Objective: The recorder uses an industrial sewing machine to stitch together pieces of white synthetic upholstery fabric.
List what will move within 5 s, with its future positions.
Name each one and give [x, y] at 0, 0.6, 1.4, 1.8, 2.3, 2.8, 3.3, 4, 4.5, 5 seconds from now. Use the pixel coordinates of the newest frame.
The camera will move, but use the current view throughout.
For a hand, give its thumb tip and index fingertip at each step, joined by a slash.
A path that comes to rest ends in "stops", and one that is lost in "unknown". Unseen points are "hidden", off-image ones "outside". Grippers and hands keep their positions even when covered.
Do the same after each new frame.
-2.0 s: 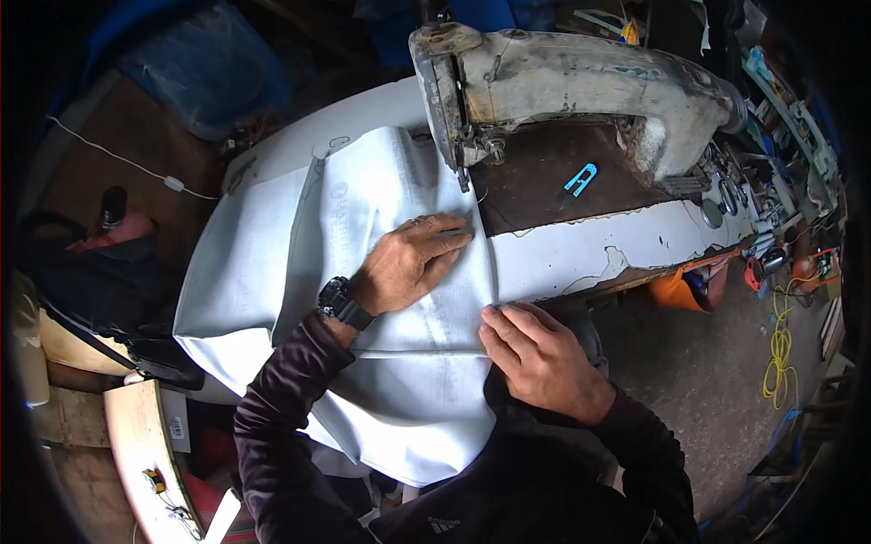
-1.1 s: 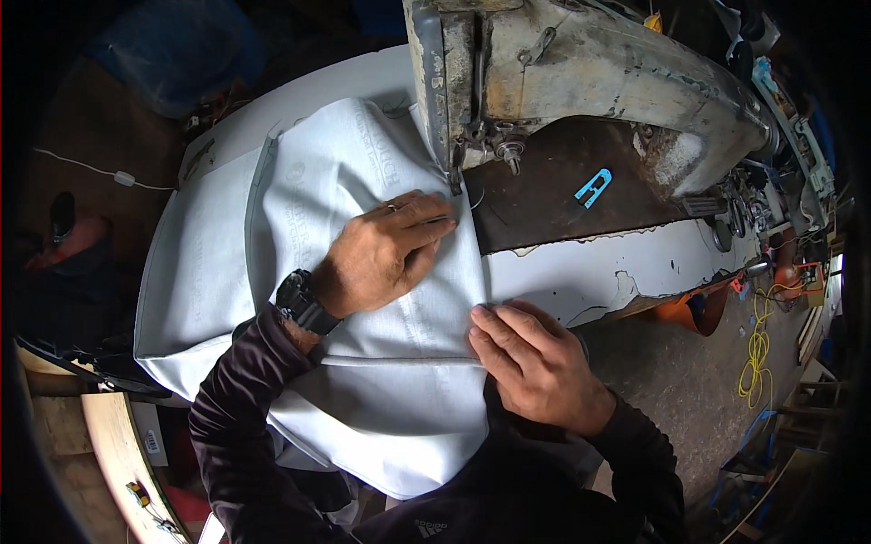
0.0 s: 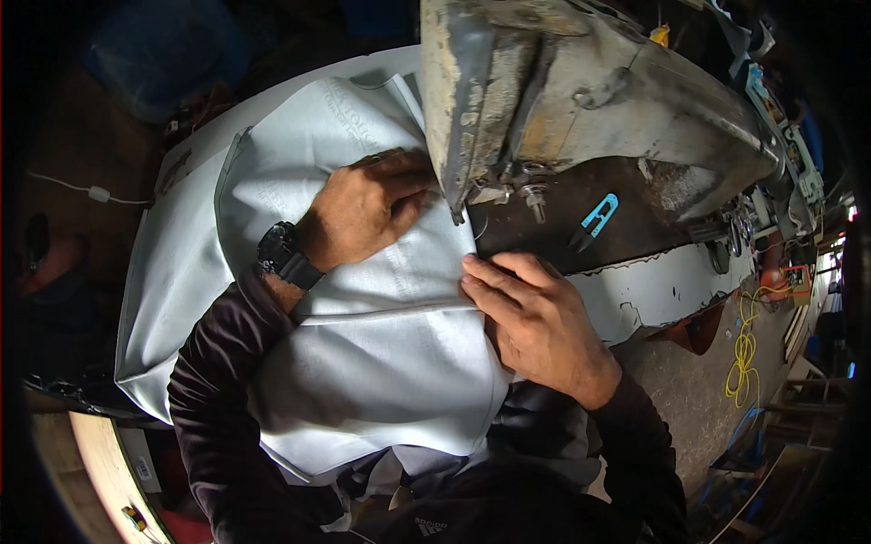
white upholstery fabric cover: [320, 272] [332, 329] [295, 369] [297, 341] [292, 322] [302, 296] [299, 291] [289, 275] [279, 254] [273, 251]
left hand: [416, 203]/[428, 182] [373, 239]/[384, 206] [411, 341]/[426, 320] [451, 322]/[459, 306] [417, 331]/[455, 295] [412, 329]/[450, 290] [402, 304]/[443, 268] [396, 271]/[441, 237] [392, 239]/[437, 214] [395, 231]/[434, 206]
right hand: [487, 315]/[474, 280] [552, 367]/[555, 347] [460, 521]/[457, 500] [488, 267]/[481, 264] [494, 306]/[491, 298] [486, 323]/[483, 300] [482, 324]/[478, 289] [493, 335]/[502, 315] [493, 338]/[504, 315] [573, 309]/[582, 299]

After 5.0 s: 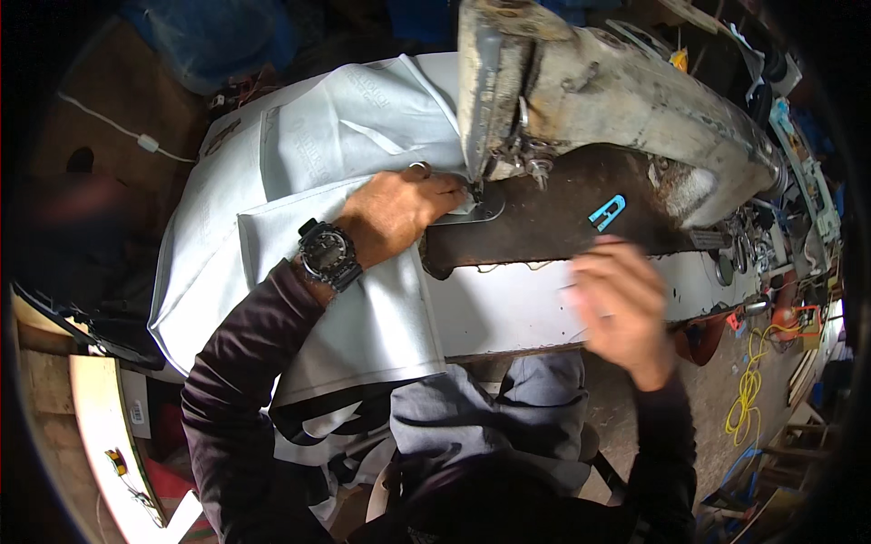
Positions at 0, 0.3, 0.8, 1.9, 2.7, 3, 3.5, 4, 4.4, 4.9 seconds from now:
white upholstery fabric cover: [310, 211] [304, 216] [311, 211] [308, 263] [379, 329] [390, 313] [362, 282] [357, 280] [358, 259] [364, 240]
left hand: [421, 209]/[459, 191] [427, 213]/[463, 193] [423, 211]/[460, 190] [268, 219]/[240, 185] [391, 281]/[416, 252] [460, 426]/[458, 427] [456, 408]/[468, 425] [427, 224]/[456, 213] [429, 233]/[464, 212] [424, 224]/[464, 209]
right hand: [576, 294]/[584, 285] [785, 132]/[786, 137] [788, 175]/[778, 167] [406, 426]/[424, 385] [438, 475]/[450, 466] [459, 483]/[470, 474] [474, 297]/[471, 279] [535, 305]/[520, 278] [542, 306]/[526, 283] [535, 311]/[519, 283]

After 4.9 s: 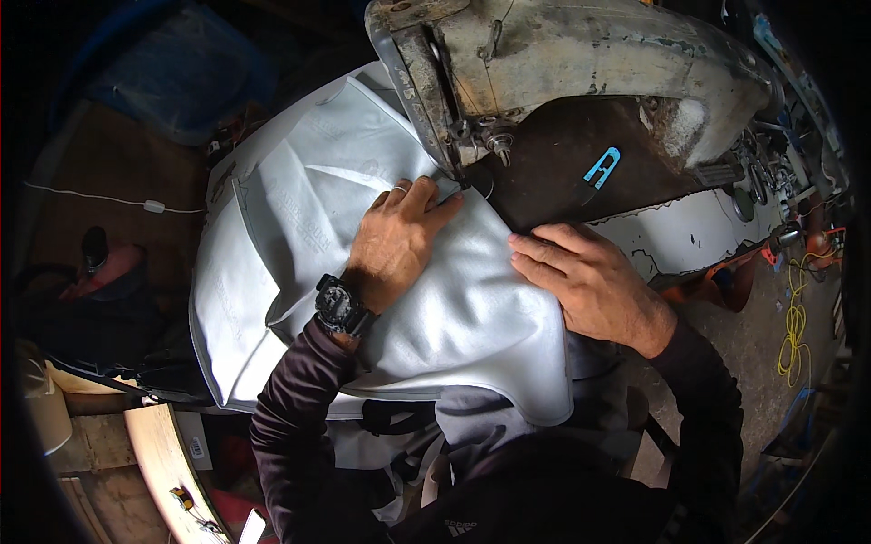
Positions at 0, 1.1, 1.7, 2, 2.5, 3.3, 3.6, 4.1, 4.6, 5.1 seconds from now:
white upholstery fabric cover: [365, 252] [374, 236] [357, 261] [319, 272] [347, 247] [349, 303] [343, 314] [342, 288] [328, 272] [327, 259]
left hand: [421, 223]/[457, 199] [412, 187]/[445, 168] [312, 201]/[293, 169] [237, 305]/[230, 299] [219, 226]/[218, 227] [488, 411]/[467, 361] [475, 388]/[471, 354] [407, 378]/[446, 343] [425, 360]/[459, 325] [425, 351]/[459, 314]
right hand: [547, 286]/[524, 261] [515, 268]/[492, 234] [524, 237]/[487, 212] [526, 230]/[490, 209] [519, 246]/[489, 218] [515, 327]/[500, 319] [512, 368]/[505, 360] [514, 388]/[509, 380] [509, 398]/[510, 383] [509, 386]/[510, 373]

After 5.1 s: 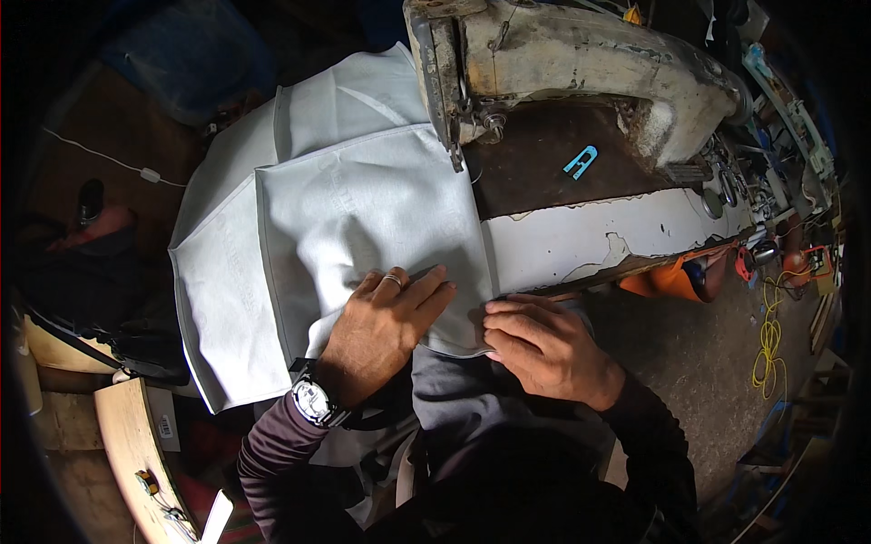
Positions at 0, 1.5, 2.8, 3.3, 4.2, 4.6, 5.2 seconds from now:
white upholstery fabric cover: [327, 220] [317, 187] [294, 192] [295, 186] [280, 188] stops
left hand: [410, 319]/[445, 283] [396, 231]/[431, 200] [418, 232]/[449, 212] [420, 209]/[447, 191] [412, 175]/[436, 159] [419, 172]/[435, 157] [405, 175]/[415, 165]
right hand: [491, 353]/[493, 337] [483, 250]/[480, 236] [480, 241]/[473, 220] [469, 234]/[474, 207] [742, 62]/[737, 59] [752, 76]/[733, 73] [747, 102]/[737, 96]

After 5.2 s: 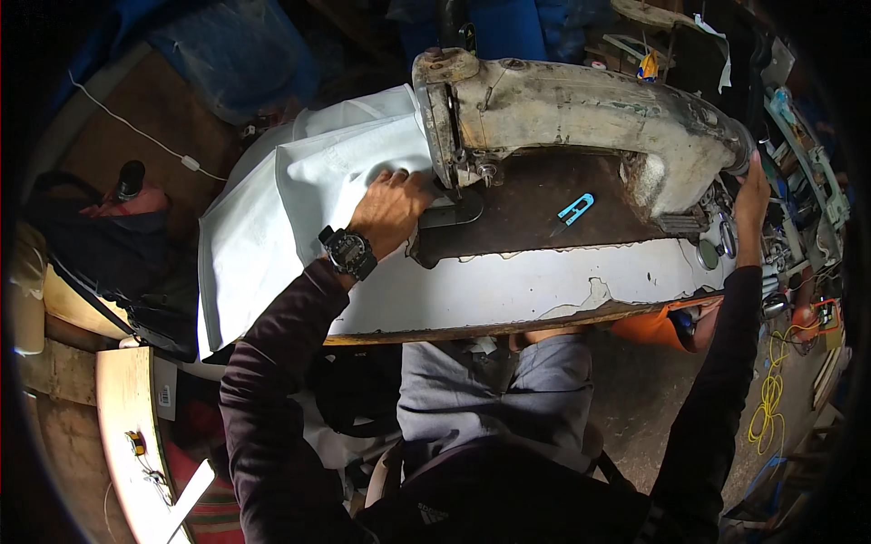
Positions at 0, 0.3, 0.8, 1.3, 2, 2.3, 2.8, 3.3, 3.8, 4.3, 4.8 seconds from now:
white upholstery fabric cover: [306, 197] [303, 227] [309, 254] [287, 275] [314, 276] [315, 274] [188, 212] [170, 260] [172, 272] [172, 300] [372, 315]
blue thread snips: [576, 209] [576, 209] [576, 209] [523, 252] [442, 314] [474, 265] [543, 215] stops
left hand: [417, 206]/[427, 197] [377, 280]/[405, 266] [391, 353]/[423, 334] [426, 352]/[439, 328] [420, 354]/[429, 338] [426, 387]/[433, 352] [87, 263]/[109, 224] [58, 252]/[90, 209] [58, 252]/[90, 211] [93, 386]/[97, 360] [311, 397]/[318, 388]
right hand: [756, 151]/[748, 145] [736, 111]/[737, 125] [743, 122]/[742, 118] [559, 204]/[555, 196] [449, 327]/[462, 314] [473, 285]/[491, 274] [331, 398]/[331, 378] [212, 399]/[223, 366] [210, 401]/[210, 386] [331, 287]/[314, 268] [602, 335]/[608, 319]

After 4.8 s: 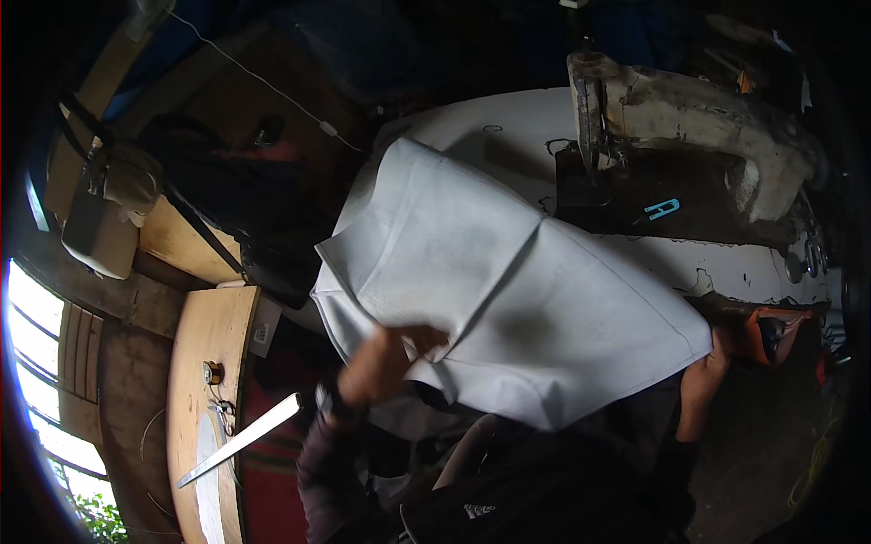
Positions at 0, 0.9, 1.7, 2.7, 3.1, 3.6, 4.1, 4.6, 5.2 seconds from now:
white upholstery fabric cover: [497, 286] [481, 308] [516, 216] [493, 301] [515, 231] [576, 330] [569, 387] stops
left hand: [430, 347]/[438, 339] [299, 247]/[304, 230] [186, 203]/[202, 210] [279, 188]/[292, 187] [237, 85]/[250, 67] [563, 172]/[583, 165] [453, 273]/[459, 261] [566, 270]/[567, 259] [576, 277]/[574, 271]
right hand: [700, 335]/[706, 321] [694, 375]/[688, 366] [815, 280]/[806, 255] [690, 368]/[699, 352] [783, 420]/[781, 425] [721, 426]/[723, 422] [614, 339]/[618, 308] [591, 427]/[584, 412] [615, 419]/[618, 397]

